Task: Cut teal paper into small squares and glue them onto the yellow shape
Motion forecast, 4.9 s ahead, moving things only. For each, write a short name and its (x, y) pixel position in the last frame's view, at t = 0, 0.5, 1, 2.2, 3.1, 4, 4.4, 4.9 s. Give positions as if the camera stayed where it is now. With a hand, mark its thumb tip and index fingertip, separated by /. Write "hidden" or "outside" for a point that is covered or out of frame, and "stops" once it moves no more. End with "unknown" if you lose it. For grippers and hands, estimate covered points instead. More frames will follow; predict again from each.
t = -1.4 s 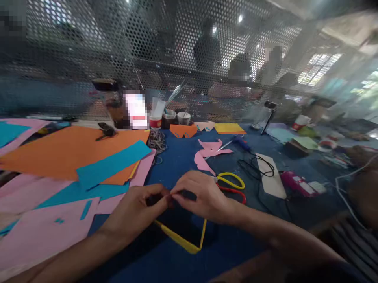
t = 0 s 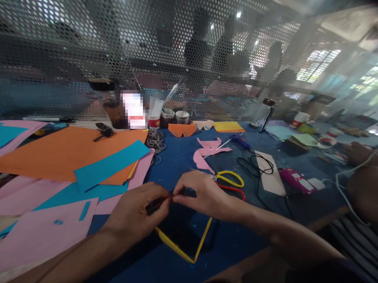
yellow paper glasses: (180, 246) (179, 246) (171, 269) (164, 206) (162, 198) (181, 176) (169, 176) (159, 156)
left hand: (166, 199)/(167, 207) (166, 197)/(163, 209) (169, 200)/(163, 214) (155, 167)/(154, 178) (148, 159)/(153, 164) (179, 179)/(178, 182) (179, 177)/(179, 180) (180, 176)/(181, 182)
right hand: (173, 198)/(176, 197) (170, 199)/(173, 198) (172, 201)/(174, 208) (187, 190)/(188, 187) (189, 173)/(185, 169) (186, 170)/(184, 171) (185, 172)/(184, 175) (188, 172)/(188, 178)

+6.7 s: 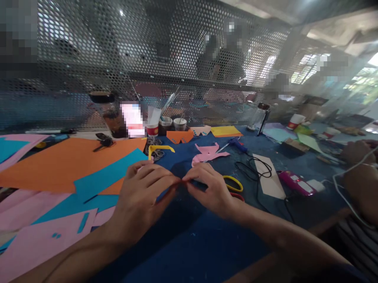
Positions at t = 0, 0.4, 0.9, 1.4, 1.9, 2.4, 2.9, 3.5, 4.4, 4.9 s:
yellow paper glasses: (154, 153) (148, 161) (149, 166) (153, 169) (150, 169) (151, 169) (151, 170) (153, 165) (154, 185) (146, 196)
left hand: (175, 182)/(180, 182) (167, 191)/(172, 195) (170, 192)/(176, 191) (173, 191)/(177, 191) (171, 188)/(172, 190) (172, 188)/(174, 189) (171, 189)/(173, 190) (171, 188)/(172, 190) (162, 229)/(173, 222) (162, 236)/(170, 228)
right hand: (186, 181)/(184, 183) (179, 193)/(177, 196) (177, 190)/(179, 192) (178, 188)/(179, 192) (176, 192)/(176, 189) (177, 192)/(175, 188) (178, 190)/(176, 190) (178, 192)/(176, 184) (178, 221)/(178, 219) (178, 215)/(178, 217)

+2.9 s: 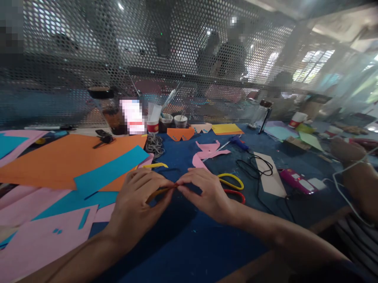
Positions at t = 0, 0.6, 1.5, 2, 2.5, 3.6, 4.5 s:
yellow paper glasses: (151, 167) (154, 162) (154, 182) (147, 193) (145, 193) (139, 193) (138, 192)
left hand: (172, 186)/(174, 188) (171, 186)/(173, 187) (163, 225)/(173, 218) (162, 233)/(171, 224) (166, 231)/(171, 225) (164, 232)/(171, 225) (160, 233)/(171, 226)
right hand: (179, 188)/(176, 187) (179, 189)/(176, 181) (178, 218)/(178, 216) (178, 212)/(178, 214) stops

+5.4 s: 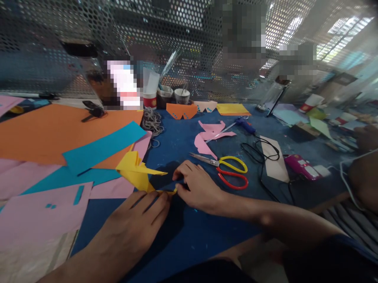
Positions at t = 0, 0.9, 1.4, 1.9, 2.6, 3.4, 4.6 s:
yellow paper glasses: (135, 171) (124, 177) (117, 181) (132, 182) (159, 178) stops
right hand: (179, 184)/(175, 180) (178, 192)/(168, 178) (152, 200)/(142, 188) (162, 176)/(162, 172) (189, 155)/(187, 160) (194, 150)/(188, 154) (189, 156)/(185, 158)

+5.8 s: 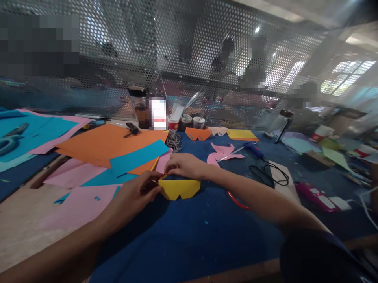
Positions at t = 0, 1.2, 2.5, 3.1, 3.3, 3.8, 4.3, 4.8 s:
left hand: (163, 186)/(163, 178) (163, 183)/(166, 179) (158, 180)/(164, 186) (159, 170)/(162, 170) (163, 171)/(163, 169) (164, 173)/(165, 173) (165, 174)/(167, 176) (165, 183)/(166, 180)
right hand: (168, 172)/(166, 174) (191, 177)/(189, 178) (204, 174)/(198, 173) (208, 170)/(203, 169) (208, 170)/(203, 169) (208, 171)/(202, 171) (206, 172)/(201, 172) (197, 186)/(194, 184)

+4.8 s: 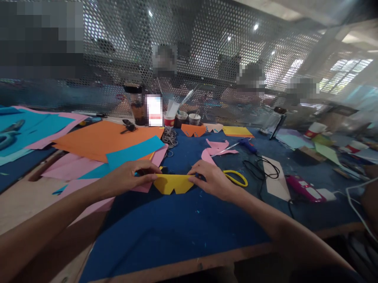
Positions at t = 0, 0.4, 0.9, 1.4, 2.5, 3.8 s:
yellow paper glasses: (174, 183) (179, 164) (182, 147) (180, 150) stops
pink paper sheet with small teal cuttings: (89, 198) (89, 198) (89, 198) (89, 198) (75, 199) hidden
left hand: (159, 175)/(161, 174) (140, 154)/(139, 152) (134, 159)/(134, 154) (122, 168)/(117, 169) (113, 183)/(114, 180) unknown
right hand: (190, 178)/(187, 177) (196, 163)/(195, 165) (195, 150)/(194, 151) (196, 152)/(193, 151) (194, 157)/(190, 156) (196, 154)/(192, 154)

